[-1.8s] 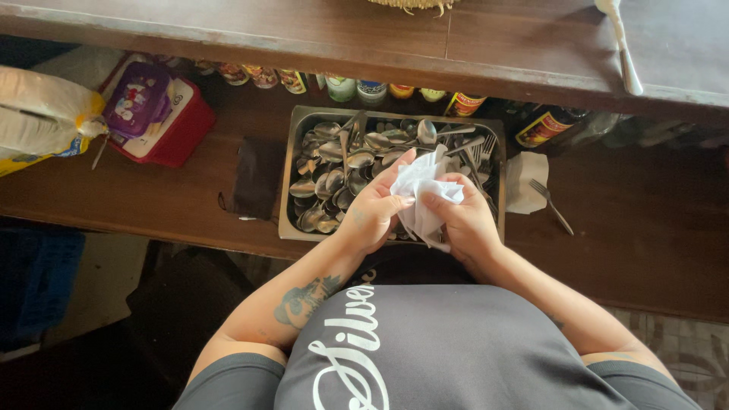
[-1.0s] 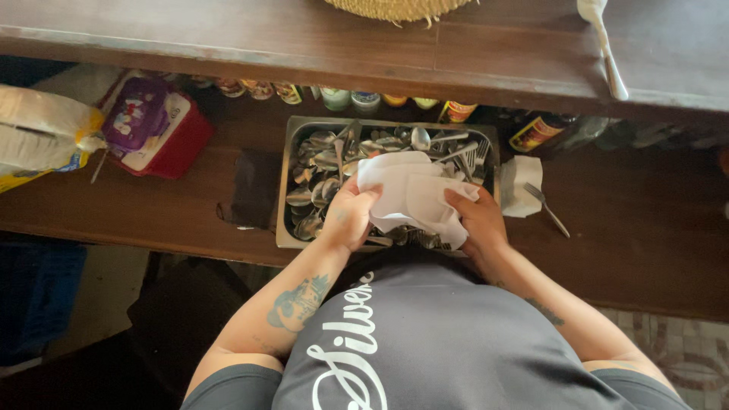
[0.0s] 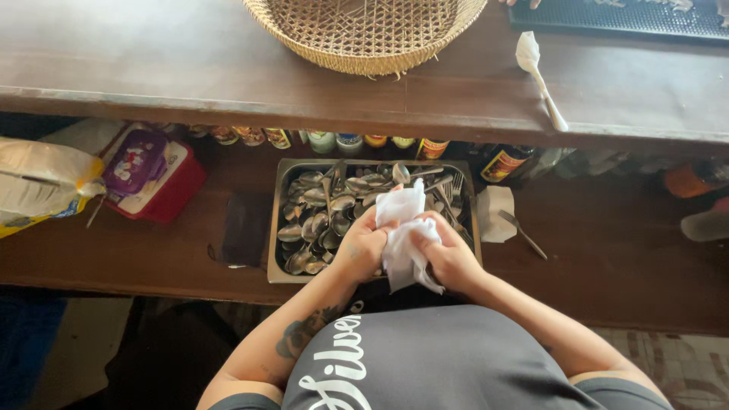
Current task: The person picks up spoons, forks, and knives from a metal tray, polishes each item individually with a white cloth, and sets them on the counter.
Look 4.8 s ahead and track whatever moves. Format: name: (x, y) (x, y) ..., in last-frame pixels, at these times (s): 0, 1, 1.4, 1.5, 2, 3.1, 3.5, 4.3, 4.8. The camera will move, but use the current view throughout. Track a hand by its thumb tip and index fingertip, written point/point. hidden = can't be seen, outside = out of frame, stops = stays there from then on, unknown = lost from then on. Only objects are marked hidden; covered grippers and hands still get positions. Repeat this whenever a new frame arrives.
white paper napkin: (407, 233) (442, 236) (411, 221) (408, 222) (406, 215) (398, 213) (366, 196) (301, 217) (305, 218)
metal spoon and fork pair: (401, 175) (401, 175) (401, 175) (401, 175) (401, 175) (401, 175) (401, 175) (401, 175) (456, 159)
metal fork: (523, 235) (523, 235) (523, 235) (523, 235) (523, 235) (541, 232) (532, 224) (527, 219) (527, 219)
left hand: (397, 222)/(404, 191) (378, 219)/(386, 182) (392, 212)/(396, 183) (389, 209)/(394, 182) (389, 206)/(390, 180) (373, 208)/(379, 190) (342, 197)/(342, 183) (274, 213)/(270, 190) (278, 217)/(276, 193)
right hand: (413, 236)/(408, 231) (444, 215)/(431, 208) (433, 212)/(432, 209) (435, 210)/(434, 206) (443, 203)/(435, 199) (502, 210)/(528, 204) (502, 211)/(518, 195) (407, 200)/(414, 200) (453, 182)/(455, 179)

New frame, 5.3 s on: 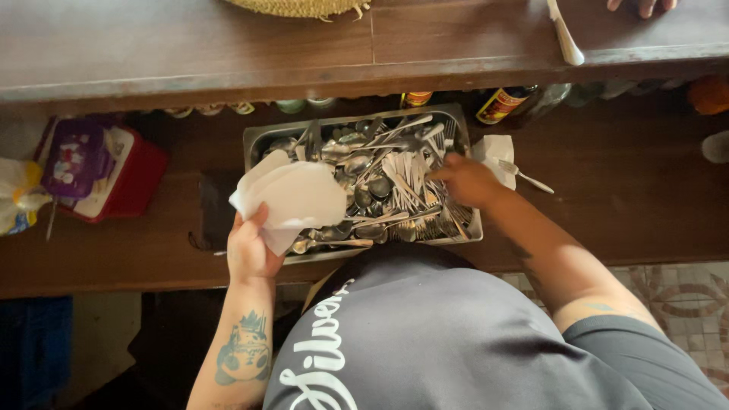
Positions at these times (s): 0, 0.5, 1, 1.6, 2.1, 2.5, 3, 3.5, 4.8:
white paper napkin: (290, 197) (289, 204) (291, 203) (298, 205) (303, 207) (278, 187) (362, 171) (363, 179) (375, 198)
metal spoon and fork pair: (475, 133) (503, 151) (530, 170) (530, 170) (492, 179) (454, 189) (394, 204) (383, 199) (391, 230)
left hand: (262, 207)/(261, 184) (266, 206)/(264, 183) (271, 199)/(272, 178) (272, 201)/(272, 179) (267, 204)/(266, 179) (253, 181)/(247, 153) (332, 171)/(339, 148) (325, 150)/(355, 153) (372, 173)/(373, 117)
right hand: (450, 185)/(431, 174) (461, 167)/(457, 164) (498, 208)/(507, 206) (489, 203)/(501, 196) (449, 195)/(442, 192) (451, 182)/(455, 174) (416, 226)/(397, 204) (395, 216)/(381, 209) (399, 188)/(385, 167)

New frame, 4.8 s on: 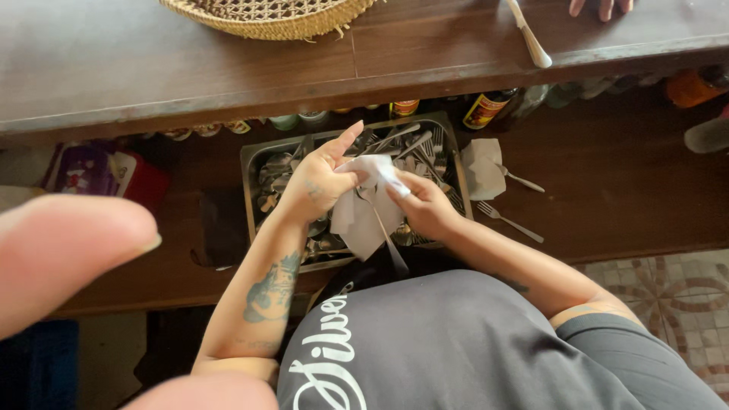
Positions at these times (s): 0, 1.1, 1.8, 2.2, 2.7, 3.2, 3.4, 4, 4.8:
white paper napkin: (367, 202) (376, 210) (384, 202) (375, 198) (396, 205) (396, 215) (396, 209) (395, 193) (376, 210)
metal spoon and fork pair: (384, 231) (394, 242) (394, 242) (397, 232) (398, 239) (399, 243) (401, 239) (401, 231) (389, 238)
left hand: (362, 178)/(361, 125) (363, 168)/(385, 170) (377, 192)/(362, 134) (347, 196)/(360, 164) (370, 177)/(392, 171) (393, 192)/(396, 196) (381, 245)/(389, 233) (400, 232)/(376, 172) (369, 201)/(380, 193)
right hand: (390, 191)/(376, 172) (374, 170)/(378, 166) (382, 173)/(391, 157) (390, 180)/(397, 159) (382, 199)/(390, 171) (389, 189)/(398, 162) (396, 180)/(400, 164) (397, 173)/(402, 158) (382, 198)/(378, 185)

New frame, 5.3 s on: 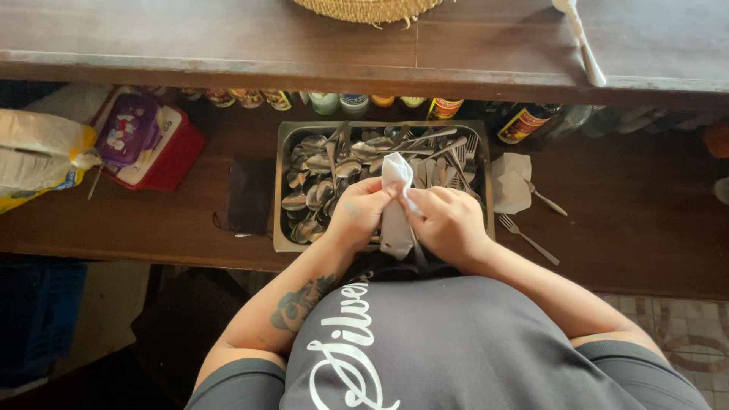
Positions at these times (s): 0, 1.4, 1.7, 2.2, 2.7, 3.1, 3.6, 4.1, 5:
white paper napkin: (396, 196) (372, 159) (368, 173) (356, 177) (355, 195) (350, 197) (350, 191) (352, 190) (358, 185)
metal spoon and fork pair: (410, 228) (399, 184) (392, 192) (383, 197) (378, 209) (378, 213) (379, 211) (387, 211) (395, 210)
left hand: (395, 186)/(406, 188) (371, 165)/(377, 149) (366, 179)/(376, 159) (366, 181)/(375, 173) (357, 194)/(365, 186) (359, 198)/(368, 192) (363, 197)/(374, 194) (376, 199)/(386, 196) (382, 199)/(389, 196)
right hand: (404, 206)/(410, 200) (416, 203)/(412, 222) (413, 207)/(410, 225) (397, 216)/(401, 225) (394, 219)/(401, 234) (395, 218)/(404, 239) (405, 223)/(405, 240) (413, 225)/(415, 241) (421, 222)/(418, 240)

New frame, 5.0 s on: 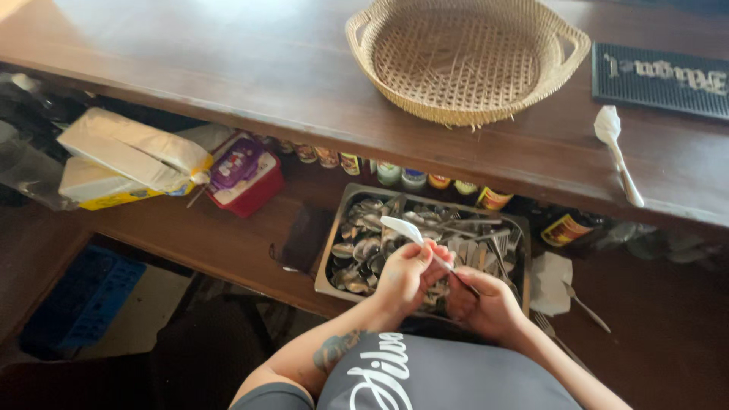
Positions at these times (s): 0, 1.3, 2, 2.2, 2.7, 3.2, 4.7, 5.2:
metal spoon and fork pair: (437, 260) (429, 258) (428, 258) (431, 261) (436, 268) (434, 257) (640, 154) (640, 154)
metal fork: (587, 307) (587, 307) (587, 307) (587, 307) (587, 307) (587, 307) (587, 307) (573, 273)
left hand: (427, 248)/(433, 247) (422, 249)/(428, 248) (418, 247)/(424, 247) (421, 252)/(428, 254) (436, 269)/(441, 270) (437, 260)/(443, 259) (389, 257)/(396, 252) (402, 269)/(409, 263)
right hand: (460, 275)/(455, 291) (451, 273)/(448, 289) (443, 283)/(441, 287) (451, 280)/(451, 293) (462, 282)/(466, 301) (448, 278)/(449, 279) (620, 247)/(624, 241) (569, 277)/(564, 267)

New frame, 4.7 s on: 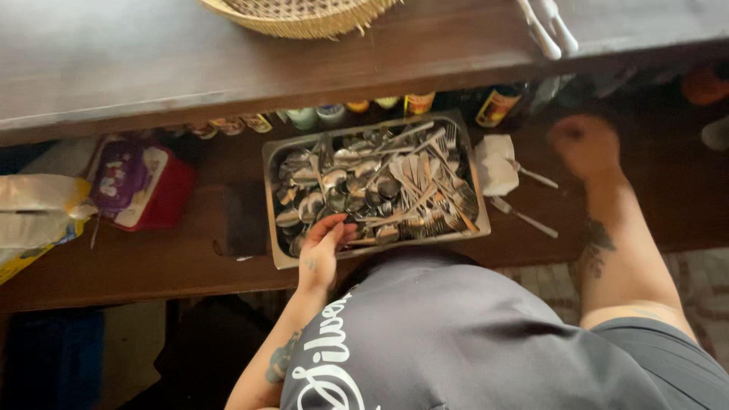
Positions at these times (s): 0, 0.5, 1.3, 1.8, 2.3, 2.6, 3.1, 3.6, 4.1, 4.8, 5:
metal fork: (533, 174) (517, 182) (515, 174) (530, 176) (517, 183) (520, 189) (524, 200) stops
white paper napkin: (497, 164) (497, 164) (497, 164) (492, 167) (493, 164) (498, 167) (433, 170) (371, 203) (336, 220) (333, 227) (332, 227)
left hand: (338, 226)/(344, 218) (355, 233)/(360, 225) (495, 185)/(504, 167) (484, 176)/(480, 175) (486, 161)/(483, 164) (488, 178)/(487, 171) (408, 184)/(397, 185) (360, 210)/(340, 174) (305, 215)/(301, 186) (310, 225)/(296, 188) (315, 229)/(304, 189)
right hand: (555, 141)/(558, 135) (518, 183)/(511, 175) (513, 178)/(514, 172) (529, 183)/(535, 178) (518, 189)/(518, 183) (504, 157)/(492, 165) (437, 174)/(431, 160) (369, 201)/(366, 180) (335, 210)/(333, 193) (333, 222)/(331, 200) (333, 224)/(331, 204)

